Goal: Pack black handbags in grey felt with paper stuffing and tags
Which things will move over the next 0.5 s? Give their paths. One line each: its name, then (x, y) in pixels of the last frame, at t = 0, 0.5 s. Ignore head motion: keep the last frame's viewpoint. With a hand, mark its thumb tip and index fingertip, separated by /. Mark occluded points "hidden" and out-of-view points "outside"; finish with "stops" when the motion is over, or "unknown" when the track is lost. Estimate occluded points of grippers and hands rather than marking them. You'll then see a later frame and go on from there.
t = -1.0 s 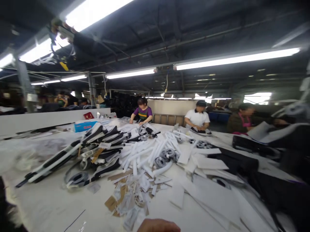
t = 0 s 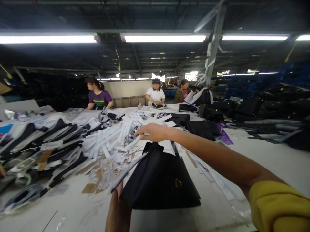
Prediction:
black handbag with gold clasp: (160, 180) (152, 172)
right hand: (145, 140)/(138, 139) (172, 182)/(170, 164)

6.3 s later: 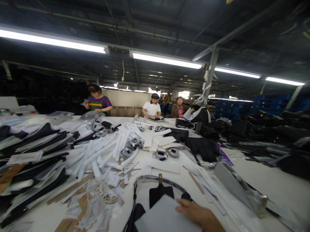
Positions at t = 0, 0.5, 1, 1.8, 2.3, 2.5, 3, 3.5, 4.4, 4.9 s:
grey felt sheet: (165, 218) (182, 208) (166, 202) outside outside (174, 229) outside outside outside outside
right hand: (192, 220)/(176, 208) (216, 217)/(193, 203) (195, 222)/(175, 200) outside outside outside outside outside outside/(172, 230) outside

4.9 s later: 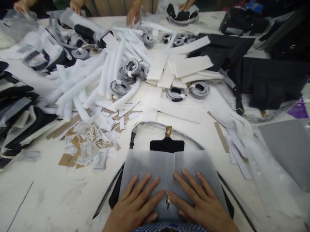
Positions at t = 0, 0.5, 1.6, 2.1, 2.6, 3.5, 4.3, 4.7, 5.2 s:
black handbag with gold clasp: (167, 184) (167, 184) (165, 166) (164, 158) (164, 170) (164, 170) (164, 170) (167, 175) (167, 178)
grey felt sheet: (168, 186) (170, 186) (167, 168) (167, 173) (167, 179) (170, 202) stops
flat white padding strip: (178, 113) (178, 113) (178, 113) (178, 113) (178, 113) (193, 114) (214, 126) stops
left hand: (155, 206)/(163, 192) (155, 208)/(165, 195) (155, 177)/(152, 165) unknown
right hand: (182, 200)/(169, 192) (183, 202)/(171, 197) (185, 178)/(182, 169) (179, 155)/(173, 153) (181, 189)/(175, 172) (182, 118)/(181, 109) (170, 197)/(165, 172) (168, 143)/(164, 131) (187, 198)/(165, 195)

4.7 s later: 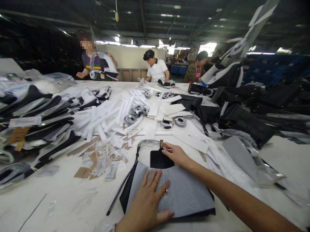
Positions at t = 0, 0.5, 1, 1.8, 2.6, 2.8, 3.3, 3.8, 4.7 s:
black handbag with gold clasp: (166, 188) (166, 188) (165, 190) (165, 191) (165, 189) (164, 189) (164, 189) (166, 189) (170, 197)
left hand: (171, 216)/(170, 183) (173, 216)/(168, 183) (171, 221)/(172, 202) (171, 219)/(170, 200) (174, 217)/(173, 199) (174, 219)/(172, 200) (172, 215)/(173, 201) (160, 154)/(158, 148) (154, 164)/(159, 160)
right hand: (164, 151)/(161, 144) (179, 186)/(164, 183) (177, 193)/(166, 190) (172, 201)/(168, 181) (175, 163)/(173, 154) (171, 134)/(172, 129) (181, 136)/(175, 137) (171, 136)/(168, 135) (167, 163)/(161, 162)

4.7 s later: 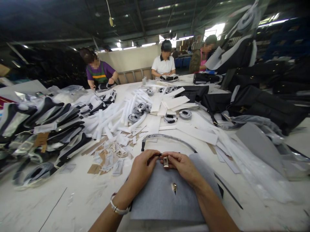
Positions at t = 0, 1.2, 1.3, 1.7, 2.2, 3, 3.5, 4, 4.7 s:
black handbag with gold clasp: (173, 190) (167, 169) (166, 170) (170, 175) (176, 190) (175, 189) (176, 188) (176, 187) (171, 187)
left hand: (156, 157)/(160, 153) (167, 169)/(169, 164) (167, 169)/(170, 165) (168, 170)/(168, 167) (165, 166)/(166, 166) (164, 163)/(167, 165) (167, 150)/(161, 151) (136, 145)/(135, 144) outside
right hand: (167, 155)/(162, 155) (169, 158)/(164, 156) (169, 158)/(164, 157) (170, 157)/(164, 155) (169, 157)/(163, 157) (167, 159)/(161, 163) (164, 164)/(158, 157) (164, 161)/(159, 152) (163, 162)/(161, 153)

